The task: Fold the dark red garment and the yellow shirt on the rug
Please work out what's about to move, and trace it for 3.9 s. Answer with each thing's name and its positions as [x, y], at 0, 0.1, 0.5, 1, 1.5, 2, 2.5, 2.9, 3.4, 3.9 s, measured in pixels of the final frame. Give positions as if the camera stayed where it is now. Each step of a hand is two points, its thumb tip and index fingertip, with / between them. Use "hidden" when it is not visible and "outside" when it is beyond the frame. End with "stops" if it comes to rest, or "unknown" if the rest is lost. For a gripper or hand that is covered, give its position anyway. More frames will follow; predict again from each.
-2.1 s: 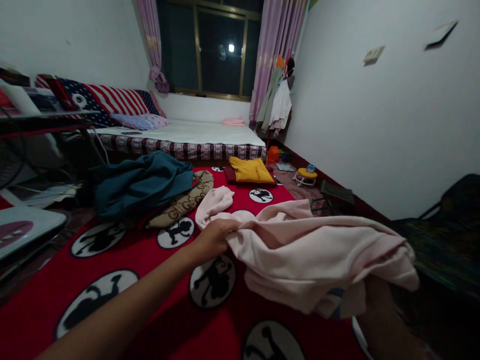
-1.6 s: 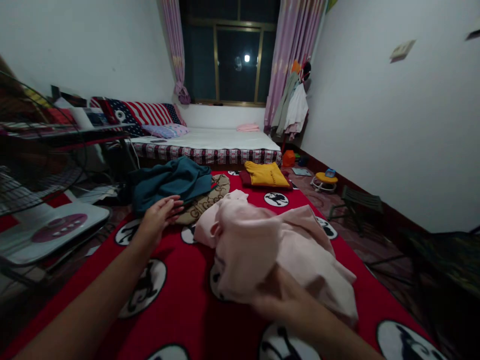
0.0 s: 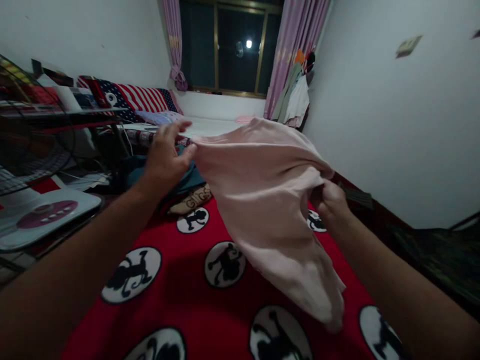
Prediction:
pale pink sweatshirt: [270, 200] [270, 209] [271, 232] [271, 232] [270, 233] [249, 213] [233, 259] [241, 250] [249, 246] [240, 252]
left hand: [198, 146]/[193, 124] [221, 192]/[222, 173] [237, 252]/[246, 238] [233, 255]/[241, 243] [232, 256]/[240, 244] [154, 191]/[163, 184] [227, 225]/[232, 208] [239, 218]/[244, 211] [161, 210]/[164, 200] [196, 240]/[205, 228]

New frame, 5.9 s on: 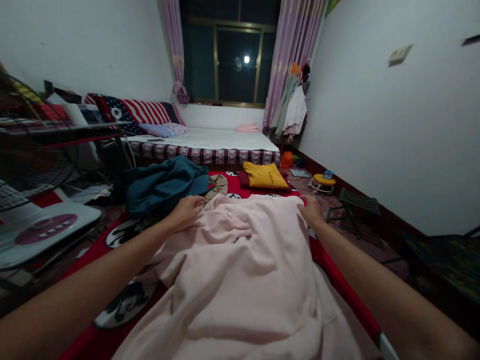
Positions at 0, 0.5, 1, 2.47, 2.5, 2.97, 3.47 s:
pale pink sweatshirt: [240, 275] [245, 274] [249, 253] [258, 283] [256, 283] [242, 274] [235, 273]
left hand: [204, 208]/[207, 203] [219, 226]/[215, 222] [214, 174]/[216, 171] [201, 240]/[206, 232] [201, 238]/[206, 231] [207, 218]/[212, 215] [128, 246]/[132, 247]
right hand: [299, 205]/[298, 198] [277, 224]/[277, 220] unknown

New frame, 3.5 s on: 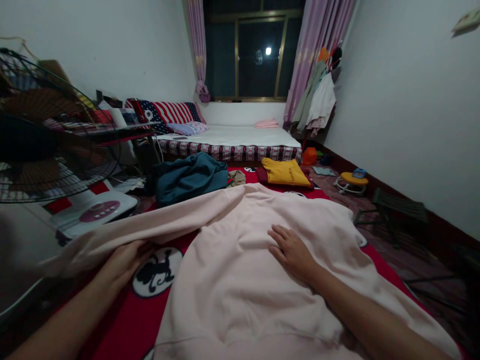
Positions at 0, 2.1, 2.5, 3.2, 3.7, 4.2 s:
pale pink sweatshirt: [251, 265] hidden [260, 259] [258, 262] [262, 266] [261, 257]
left hand: [158, 229]/[162, 230] [259, 215]/[256, 205] [256, 211]/[255, 204] [231, 194]/[242, 197] [239, 196]/[246, 199] [249, 209]/[254, 208]

